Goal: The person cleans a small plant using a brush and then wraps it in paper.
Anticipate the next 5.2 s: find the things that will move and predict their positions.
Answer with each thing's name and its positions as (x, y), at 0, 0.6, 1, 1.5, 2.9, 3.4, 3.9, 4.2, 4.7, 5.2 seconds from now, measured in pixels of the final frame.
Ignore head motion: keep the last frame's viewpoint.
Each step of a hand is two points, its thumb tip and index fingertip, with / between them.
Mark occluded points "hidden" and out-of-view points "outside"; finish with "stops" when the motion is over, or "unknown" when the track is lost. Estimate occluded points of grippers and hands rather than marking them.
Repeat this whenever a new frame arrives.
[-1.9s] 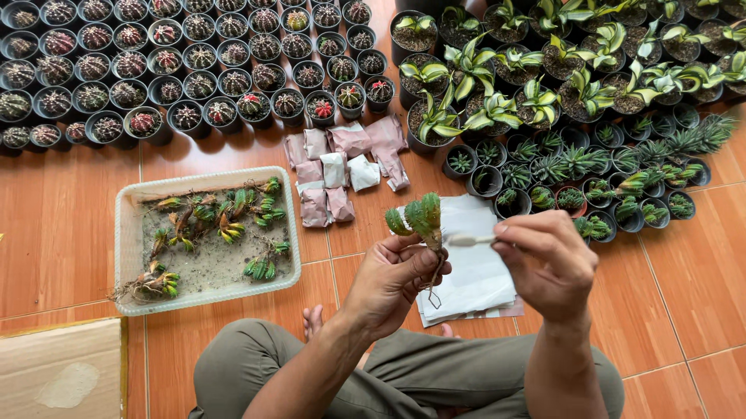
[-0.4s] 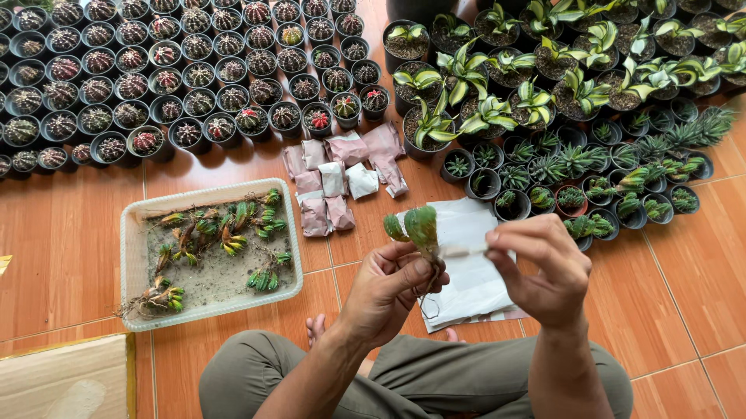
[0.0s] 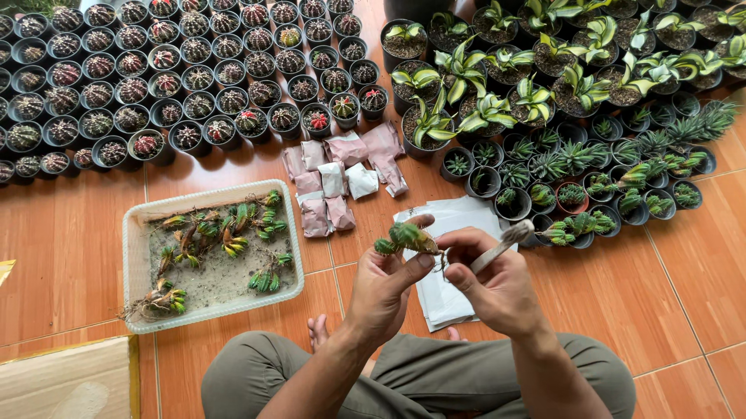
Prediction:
small green cactus with bare roots: (415, 240) (436, 273) (421, 268) (390, 244) (400, 255) (395, 260) (399, 262) (397, 264) (418, 247) (423, 243)
white toothbrush: (488, 255) (517, 313) (496, 316) (486, 252) (461, 249) (485, 266) (469, 261) (518, 211) (466, 250) (540, 215)
left hand: (434, 257)/(430, 235) (396, 232)/(440, 249) (435, 271)/(431, 262) (407, 249)/(396, 228) (427, 261)/(390, 223) (412, 250)/(382, 247) (416, 251)/(389, 256) (408, 241)/(393, 253) (411, 281)/(412, 283) (410, 274)/(410, 278)
right hand: (447, 266)/(439, 243) (470, 261)/(465, 261) (461, 261)/(455, 267) (466, 283)/(481, 223) (463, 245)/(465, 240) (497, 271)/(487, 257) (477, 266)/(473, 259) (523, 213)/(525, 212) (483, 267)/(476, 256) (549, 226)/(550, 220)

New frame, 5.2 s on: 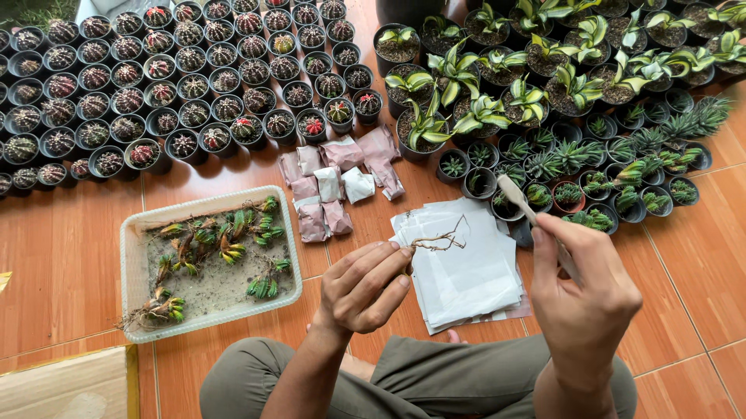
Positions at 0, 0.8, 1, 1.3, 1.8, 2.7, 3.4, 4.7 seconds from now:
small green cactus with bare roots: (416, 246) (385, 261) (378, 257) (381, 242) (394, 246) (407, 222) (399, 209) (411, 220)
white toothbrush: (532, 215) (488, 210) (440, 260) (472, 233) (465, 234) (456, 248) (463, 234) (445, 253)
left hand: (404, 277)/(403, 281) (405, 255)/(367, 262) (400, 256)/(352, 238) (399, 243)/(372, 216) (414, 252)/(381, 215) (419, 251)/(411, 219) (400, 241)/(394, 221) (406, 249)/(376, 243)
right hand: (541, 225)/(542, 220) (500, 220)/(503, 216) (458, 261)/(454, 260) (482, 229)/(476, 235) (445, 260)/(461, 227) (432, 248)/(428, 245) (471, 241)/(448, 215) (461, 241)/(458, 249)

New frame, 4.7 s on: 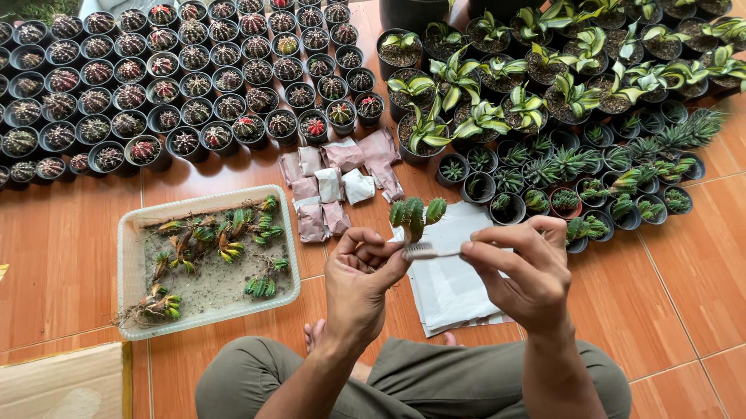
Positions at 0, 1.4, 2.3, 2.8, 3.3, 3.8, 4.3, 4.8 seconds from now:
small green cactus with bare roots: (414, 221) (418, 212) (418, 221) (423, 230) (425, 232) (443, 264) (439, 271) (414, 229)
white toothbrush: (449, 253) (488, 225) (452, 251) (475, 251) (502, 230) (496, 248) (504, 229) (498, 238)
left hand: (409, 249)/(379, 243) (416, 256)/(391, 240) (413, 256)/(390, 241) (417, 256)/(393, 243) (415, 253)/(405, 243) (424, 268)/(408, 248) (422, 270)/(405, 250) (413, 252)/(413, 249)
right hand: (464, 241)/(461, 249) (496, 227)/(504, 224) (471, 249)/(469, 245) (492, 249)/(494, 249) (509, 233)/(514, 224) (502, 246)/(505, 237) (512, 232)/(515, 223) (504, 238)/(507, 227)

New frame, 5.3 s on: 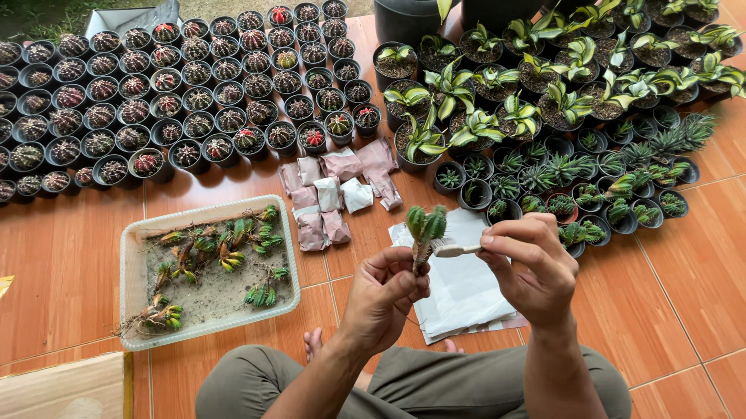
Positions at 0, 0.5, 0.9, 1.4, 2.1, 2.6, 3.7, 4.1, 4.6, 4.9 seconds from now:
small green cactus with bare roots: (423, 232) (426, 237) (427, 237) (425, 234) (427, 234) (428, 236) (442, 259) (439, 256) (419, 235) (424, 233)
white toothbrush: (470, 249) (459, 268) (478, 256) (490, 235) (492, 229) (512, 210) (490, 244) (494, 230) (489, 221) (482, 234)
left hand: (409, 280)/(413, 255) (409, 266)/(404, 251) (411, 270)/(405, 256) (406, 266)/(398, 257) (408, 263)/(401, 256) (409, 262)/(402, 260) (408, 290)/(420, 280) (406, 281)/(414, 274) (401, 257)/(393, 251) (409, 260)/(401, 248)
right hand: (485, 250)/(486, 245) (476, 265)/(479, 264) (493, 256)/(496, 251) (510, 241)/(512, 232) (507, 235)/(512, 227) (527, 217)/(533, 210) (510, 248)/(509, 239) (512, 237)/(510, 230) (502, 228)/(504, 221) (491, 236)/(493, 228)

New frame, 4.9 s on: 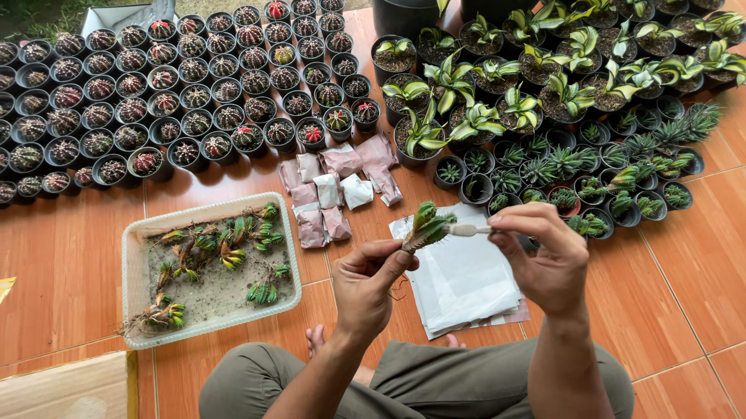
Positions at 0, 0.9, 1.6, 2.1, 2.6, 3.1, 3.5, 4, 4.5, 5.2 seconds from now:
small green cactus with bare roots: (423, 229) (420, 222) (416, 218) (415, 218) (414, 217) (421, 220) (422, 221) (415, 217) (419, 220) (414, 217)
white toothbrush: (481, 230) (479, 232) (488, 226) (478, 222) (490, 216) (453, 247) (446, 248) (473, 225) (436, 250) (452, 245)
left hand: (408, 257)/(401, 245) (400, 251)/(402, 242) (397, 247)/(399, 237) (399, 248)/(400, 240) (395, 247)/(403, 243) (402, 250)/(404, 243) (404, 249)/(406, 244) (398, 247)/(402, 240) stops
right hand: (491, 232)/(493, 224) (487, 230)/(491, 227) (500, 228)/(506, 221) (490, 226)/(495, 218) (505, 219)/(510, 215) (469, 245)/(470, 240) (465, 244)/(462, 241) (487, 224)/(490, 221) (451, 246)/(451, 242) (466, 241)/(468, 238)

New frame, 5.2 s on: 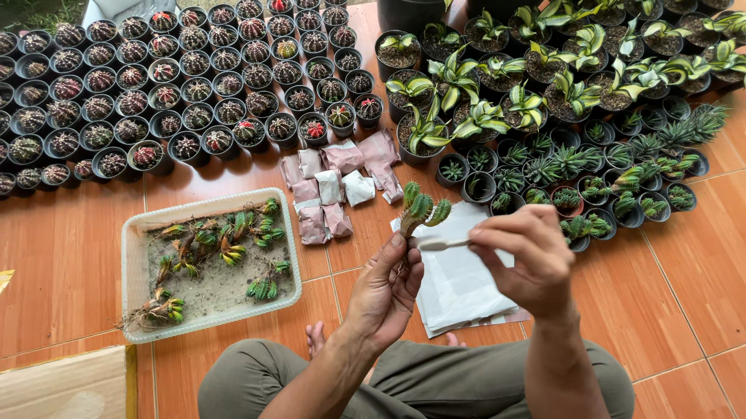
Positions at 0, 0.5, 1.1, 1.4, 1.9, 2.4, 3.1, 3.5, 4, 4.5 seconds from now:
small green cactus with bare roots: (417, 214) (427, 220) (428, 226) (430, 230) (424, 229) (421, 226) (433, 225) (436, 234) (430, 231) (428, 228)
white toothbrush: (457, 243) (463, 233) (491, 221) (492, 221) (479, 248) (486, 224) (466, 247) (478, 246) (499, 220) (480, 240)
left hand: (399, 243)/(404, 238) (417, 251)/(427, 249) (422, 253)/(437, 256) (423, 257)/(437, 264) (421, 254)/(426, 269) (428, 259)/(438, 255) (422, 256)/(427, 289) (417, 256)/(445, 274) (410, 252)/(431, 271) (405, 247)/(424, 269)
right hand: (471, 240)/(474, 237) (480, 229)/(482, 228) (505, 222)/(509, 219) (510, 221)/(511, 219) (494, 246)/(494, 240) (504, 225)/(506, 220) (484, 242)/(482, 236) (497, 243)/(494, 237) (516, 222)/(519, 217) (496, 240)/(498, 234)

